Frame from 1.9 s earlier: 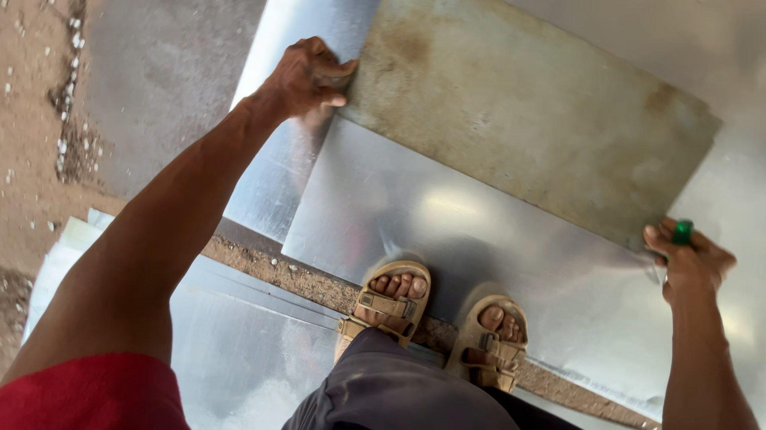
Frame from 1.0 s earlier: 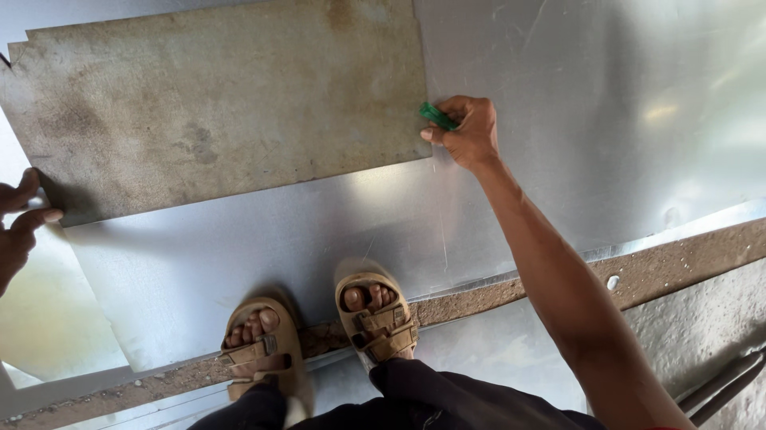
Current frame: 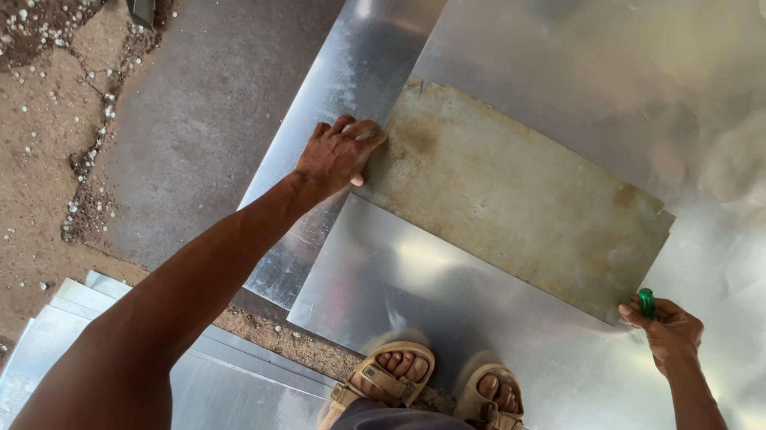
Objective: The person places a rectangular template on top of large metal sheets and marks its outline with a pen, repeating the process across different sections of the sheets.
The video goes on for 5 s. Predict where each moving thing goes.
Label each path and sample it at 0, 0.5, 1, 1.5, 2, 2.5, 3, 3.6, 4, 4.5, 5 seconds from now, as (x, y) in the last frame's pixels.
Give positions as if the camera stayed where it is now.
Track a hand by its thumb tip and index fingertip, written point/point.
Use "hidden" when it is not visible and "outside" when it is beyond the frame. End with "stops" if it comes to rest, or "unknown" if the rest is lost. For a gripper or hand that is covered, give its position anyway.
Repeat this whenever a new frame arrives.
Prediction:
notched olive-brown metal template: (509, 197) (511, 198) (500, 191) (487, 193) (496, 201) stops
green-handled scribing pen: (646, 306) (650, 308) (642, 306) (632, 305) (518, 34) (395, 36) (460, 36) (464, 84) (478, 60) (569, 91) (744, 227)
left hand: (357, 188)/(383, 138) (357, 188)/(382, 145) (363, 187)/(383, 143) (369, 174)/(390, 140) (457, 190)/(444, 102) (436, 163)/(443, 93) (453, 189)/(447, 94) (447, 189)/(439, 105) (450, 191)/(450, 98) (492, 159)/(479, 112) (615, 264)/(655, 223)
right hand: (625, 313)/(637, 303) (628, 314)/(642, 306) (627, 313)/(636, 310) (609, 298)/(623, 303) (499, 51)/(499, 66) (393, 60)/(416, 57) (455, 34)/(469, 47) (439, 86)/(450, 93) (463, 57)/(471, 71) (540, 96)/(550, 104) (713, 217)/(716, 230)

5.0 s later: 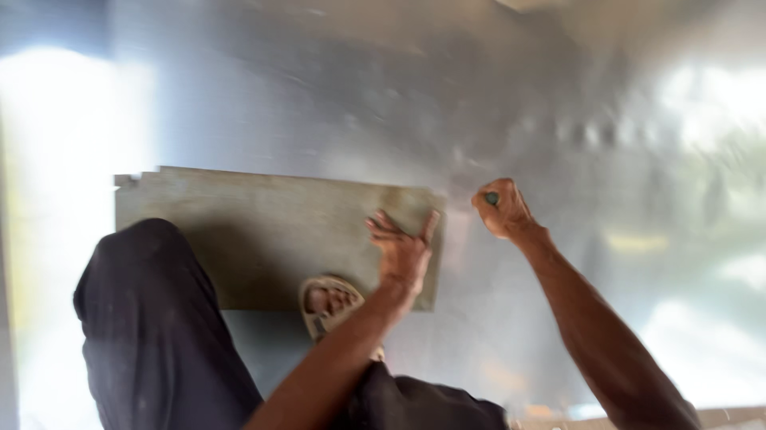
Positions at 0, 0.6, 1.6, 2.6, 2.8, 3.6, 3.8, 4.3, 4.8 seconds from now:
notched olive-brown metal template: (278, 241) (278, 241) (278, 241) (278, 241) (278, 241) (302, 94) (313, 93) (306, 92) (322, 100)
green-handled scribing pen: (490, 198) (474, 224) (486, 252) (413, 229) (416, 214) (447, 163) (442, 151) (464, 137) (461, 143)
left hand: (402, 270)/(422, 221) (399, 264)/(425, 216) (419, 304)/(424, 246) (150, 117)/(124, 43) (132, 210)/(113, 136) (103, 133)/(96, 105) (129, 118)/(121, 104) (83, 108)/(81, 111) (137, 133)/(118, 117)
right hand: (466, 197)/(471, 208) (455, 215)/(456, 227) (471, 247)/(473, 258) (409, 224)/(413, 196) (392, 224)/(405, 199) (422, 162)/(439, 151) (422, 149)/(441, 144) (446, 142)/(454, 139) (440, 158)/(452, 145)

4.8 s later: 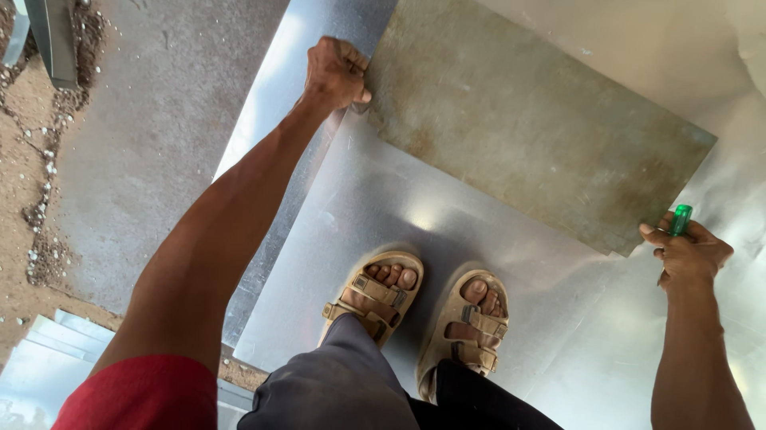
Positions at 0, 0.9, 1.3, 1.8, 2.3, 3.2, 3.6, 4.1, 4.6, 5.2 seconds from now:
notched olive-brown metal template: (533, 119) (531, 122) (538, 124) (506, 116) (523, 119) (528, 115) (523, 114) (530, 119) (499, 130) (499, 130)
green-handled scribing pen: (679, 225) (669, 225) (672, 231) (670, 225) (662, 226) (672, 227) (670, 227) (664, 235) outside (585, 10)
left hand: (370, 91)/(362, 71) (352, 111)/(377, 53) (359, 117)/(378, 64) (353, 105)/(366, 59) (349, 102)/(371, 56) (352, 105)/(380, 57) (353, 105)/(380, 55) (353, 102)/(380, 57) (501, 63)/outside (544, 76)/(513, 20)
right hand: (643, 229)/(662, 221) (643, 232)/(663, 226) (641, 237)/(658, 229) (646, 231)/(664, 221) (635, 232)/(653, 224) (646, 233)/(663, 225) (644, 236)/(663, 226) (642, 240)/(658, 232) outside (560, 19)/(576, 27)

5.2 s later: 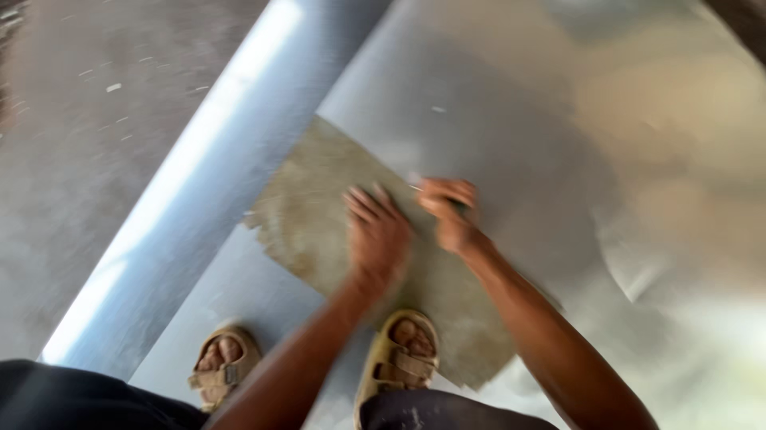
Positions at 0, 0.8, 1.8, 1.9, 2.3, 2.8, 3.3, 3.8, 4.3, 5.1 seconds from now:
green-handled scribing pen: (452, 202) (525, 246) (433, 333) (434, 336) (444, 314) (494, 289) (250, 234) (259, 246) (229, 232) (200, 235)
left hand: (417, 242)/(393, 192) (434, 297)/(435, 221) (372, 237)/(341, 167) (373, 235)/(340, 167) (374, 246)/(333, 178) (343, 240)/(309, 205) (339, 225)/(321, 192) (339, 226)/(319, 187) (339, 243)/(329, 217) (335, 242)/(325, 210)
right hand: (430, 204)/(444, 213) (504, 232)/(503, 246) (422, 315)/(424, 317) (420, 315)/(421, 318) (421, 308)/(424, 325) (454, 295)/(460, 299) (245, 254)/(264, 255) (255, 275)/(272, 270) (228, 251)/(247, 246) (205, 256)/(225, 249)

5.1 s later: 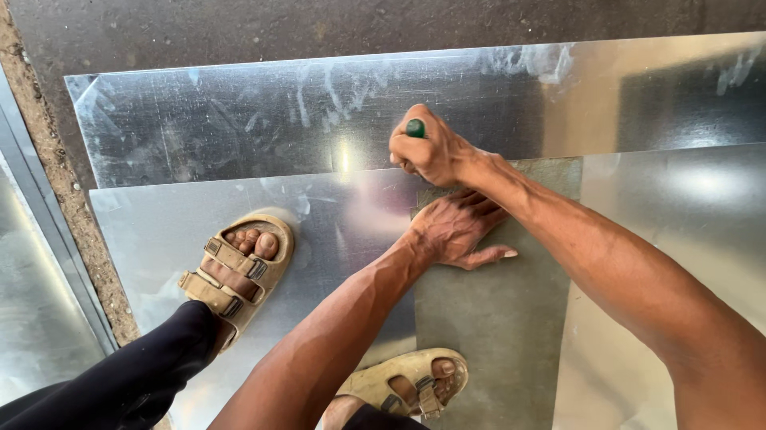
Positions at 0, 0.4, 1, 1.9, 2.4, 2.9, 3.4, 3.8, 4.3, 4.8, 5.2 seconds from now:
notched olive-brown metal template: (491, 308) (491, 308) (491, 308) outside (676, 329) (651, 326) (656, 330) (656, 330) (648, 332) (651, 309) (645, 318)
green-handled scribing pen: (414, 131) (475, 132) (573, 242) outside outside outside outside outside stops
left hand: (511, 255)/(504, 211) (515, 258)/(507, 208) (515, 257)/(525, 203) (707, 233)/(718, 199) (668, 136)/(677, 118) (608, 159)/(627, 152) (614, 158)/(632, 154) (612, 159)/(624, 155) (599, 159)/(635, 148) (606, 157)/(631, 153) (608, 157)/(630, 155)
right hand: (395, 152)/(420, 166) (454, 138)/(470, 160) (565, 226)/(571, 236) outside outside outside outside outside outside stops

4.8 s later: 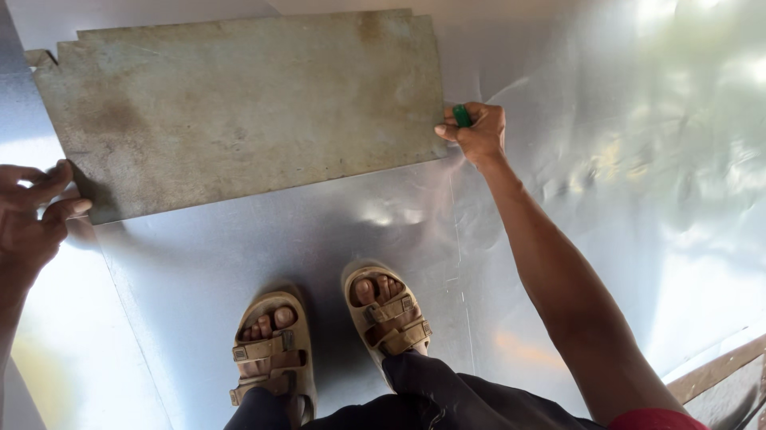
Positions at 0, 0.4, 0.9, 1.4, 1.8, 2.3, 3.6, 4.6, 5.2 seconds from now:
notched olive-brown metal template: (245, 110) (260, 111) (264, 114) (247, 108) (236, 112) (223, 112) (255, 112) (244, 117) (244, 117)
green-handled scribing pen: (463, 118) (470, 120) (475, 119) (473, 115) (471, 108) outside (474, 90) outside outside
left hand: (87, 194)/(71, 174) (84, 195)/(73, 175) (85, 208)/(83, 170) (82, 206)/(78, 167) (84, 195)/(75, 170) (156, 126)/(87, 52) (75, 147)/(75, 139) (160, 141)/(90, 50) (169, 151)/(86, 50)
right hand: (439, 126)/(447, 116) (438, 124)/(447, 118) (451, 127)/(460, 114) (451, 126)/(459, 113) (448, 108)/(455, 98) outside (448, 109)/(460, 109) outside outside

